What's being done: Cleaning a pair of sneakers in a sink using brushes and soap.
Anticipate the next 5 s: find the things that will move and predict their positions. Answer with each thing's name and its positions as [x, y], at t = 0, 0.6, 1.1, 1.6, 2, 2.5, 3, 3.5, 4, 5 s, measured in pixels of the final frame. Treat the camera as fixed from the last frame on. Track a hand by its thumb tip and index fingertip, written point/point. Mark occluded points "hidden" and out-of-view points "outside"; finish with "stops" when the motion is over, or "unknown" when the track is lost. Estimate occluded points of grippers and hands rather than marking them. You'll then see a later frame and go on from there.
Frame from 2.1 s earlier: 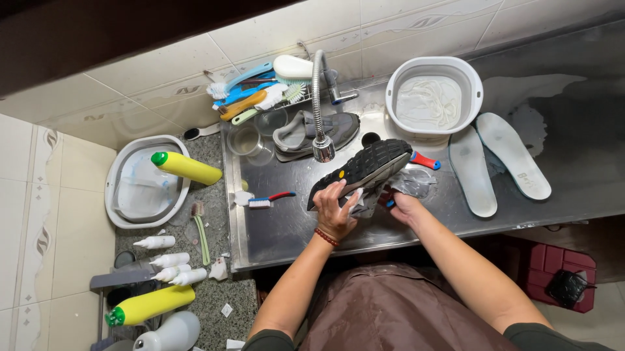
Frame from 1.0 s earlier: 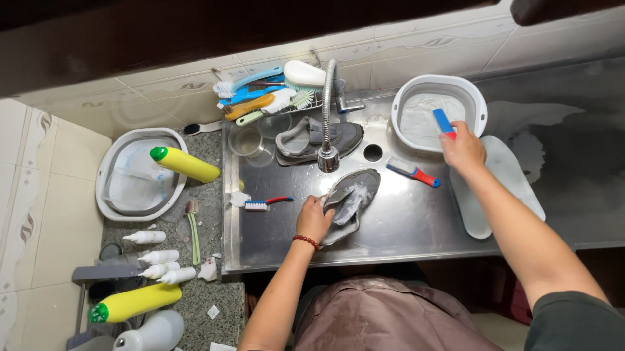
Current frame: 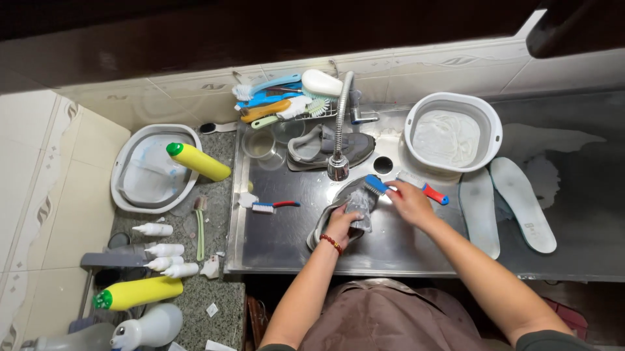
grey sneaker with white star: [347, 208] [352, 216] [357, 219] [357, 214] [361, 211] [357, 212] [356, 218] [354, 221] [355, 218] [350, 216]
blue and red scrub brush: [384, 188] [362, 225] [370, 228] [380, 222] [374, 232] [377, 227] [393, 223] [387, 231] [378, 232] [376, 221]
left hand: [360, 212]/[361, 201] [356, 222]/[362, 216] [359, 227]/[359, 219] [361, 225]/[361, 213] [361, 219]/[363, 211] [362, 225]/[360, 221] [366, 222]/[366, 213] [368, 236]/[369, 230] [381, 234]/[380, 228] [375, 235]/[379, 226]
right hand: [389, 191]/[388, 183] [372, 228]/[371, 218] [378, 234]/[374, 221] [382, 232]/[376, 219] [383, 236]/[378, 223] [380, 234]/[379, 221] [391, 233]/[387, 220] [389, 241]/[385, 227] [388, 238]/[385, 222] [384, 230]/[381, 213]

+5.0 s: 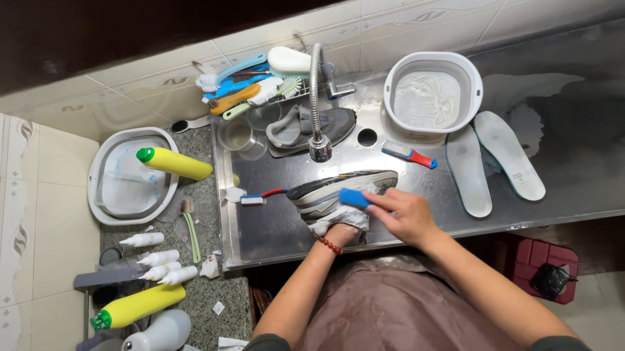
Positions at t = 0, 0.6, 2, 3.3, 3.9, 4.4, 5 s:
blue and red scrub brush: [364, 202] [355, 204] [365, 200] [363, 195] [354, 204] [352, 208] [348, 204]
left hand: [368, 213]/[371, 203] [373, 216]/[376, 207] [357, 206]/[361, 194] [356, 210]/[357, 192] [361, 215]/[361, 204] [362, 216]/[360, 212] [362, 216]/[359, 213]
right hand: [373, 209]/[367, 192] [372, 211]/[360, 197] [378, 206]/[371, 189] [371, 201]/[364, 187] [366, 212]/[357, 196] stops

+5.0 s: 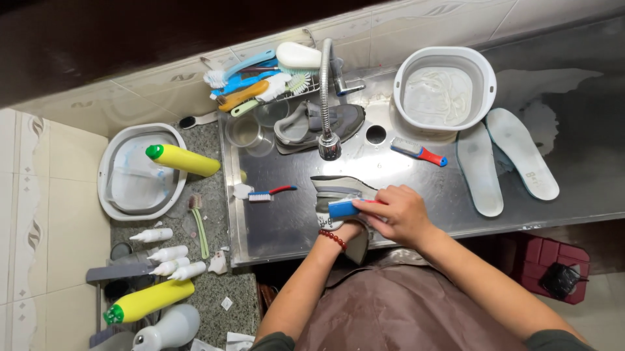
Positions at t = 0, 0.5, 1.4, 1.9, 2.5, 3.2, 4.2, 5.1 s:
blue and red scrub brush: [354, 208] [380, 200] [377, 195] [391, 191] [384, 191] [397, 175] [458, 105] [379, 171]
left hand: [367, 217]/[365, 214] [351, 209]/[352, 198] [347, 207]/[355, 200] [364, 217]/[363, 206] [369, 210]/[369, 201] [358, 203]/[354, 194] [340, 197]/[350, 191] [328, 190]/[347, 184]
right hand: [370, 217]/[360, 204] [378, 207]/[375, 191] [376, 205]/[376, 193] [394, 197]/[390, 186] [393, 198]/[388, 186] [401, 182]/[399, 170] [460, 108]/[468, 99] [376, 180]/[384, 165]

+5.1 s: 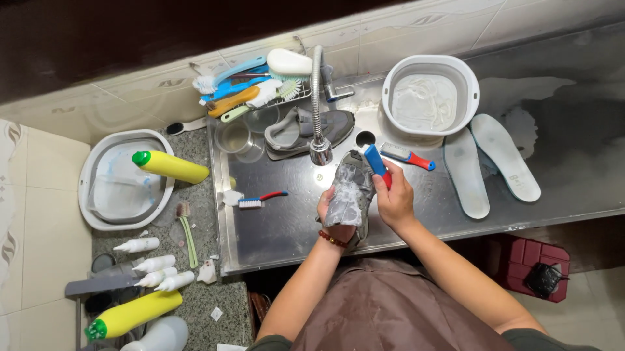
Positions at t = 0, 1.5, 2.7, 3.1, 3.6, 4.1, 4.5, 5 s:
grey sneaker with white star: [350, 196] [353, 192] [351, 199] [348, 205] [350, 207] [336, 206] stops
blue and red scrub brush: [380, 168] [385, 179] [384, 184] [386, 186] [392, 184] [403, 178] [394, 184] [388, 185]
left hand: [328, 189]/[347, 182] [345, 182]/[360, 179] [342, 188]/[358, 182] [352, 193]/[362, 188] [356, 198]/[364, 195] [373, 216]/[367, 195] [375, 214]/[366, 189] [375, 214]/[368, 189]
right hand: [377, 176]/[384, 162] [380, 187]/[385, 174] [380, 192]/[385, 175] [385, 194]/[388, 178] [389, 192]/[394, 177] [400, 184]/[400, 170] [393, 192]/[391, 174] [386, 193]/[384, 174]

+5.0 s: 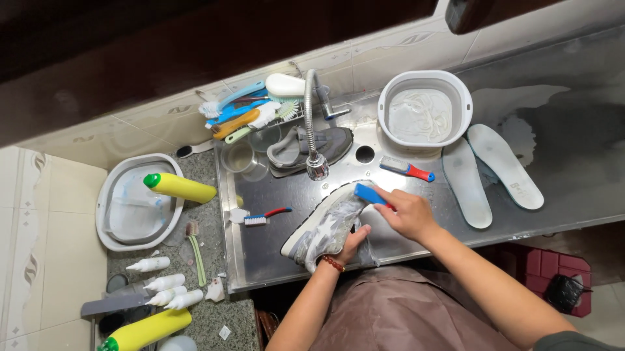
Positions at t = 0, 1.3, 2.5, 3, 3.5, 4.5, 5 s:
grey sneaker with white star: [328, 222] [320, 209] [310, 218] [322, 223] [332, 242] [316, 230] [309, 229]
blue and red scrub brush: [379, 199] [342, 206] [325, 222] [347, 227] [360, 244] [349, 233] [343, 229]
left hand: [369, 228]/[362, 204] [325, 197]/[332, 196] [309, 208]/[315, 212] [333, 216]/[336, 221] [345, 230]/[351, 234] [342, 225]/[347, 224] [339, 221]/[343, 218]
right hand: [377, 208]/[374, 188] [406, 204]/[404, 203] [434, 299]/[436, 293] unknown

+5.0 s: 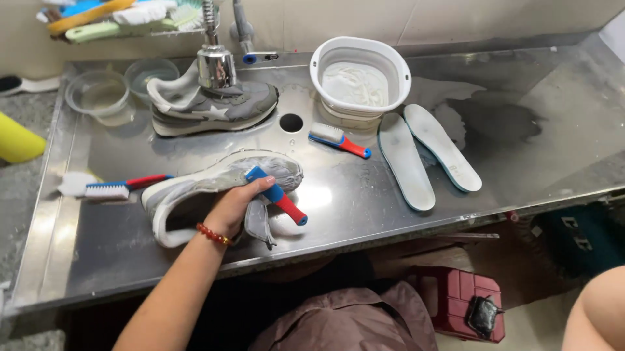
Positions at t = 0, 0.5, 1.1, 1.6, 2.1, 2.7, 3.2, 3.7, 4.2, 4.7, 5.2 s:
grey sneaker with white star: [221, 192] [235, 193] [239, 183] [269, 166] [264, 183] [268, 179] [262, 185] [265, 186] [269, 186] [262, 185] [262, 186]
blue and red scrub brush: [276, 196] [288, 193] [312, 160] [303, 158] [321, 141] [296, 170] [281, 163] [291, 153] [299, 142] [283, 164] [280, 165]
left hand: [271, 179]/[278, 182] [279, 178]/[284, 179] [257, 160]/[276, 161] [243, 149]/[274, 140] [231, 143]/[281, 147] [181, 140]/[258, 140] [183, 141]/[247, 136] [256, 190]/[275, 158] [251, 195]/[268, 163] [238, 193]/[262, 162] [235, 196]/[260, 158]

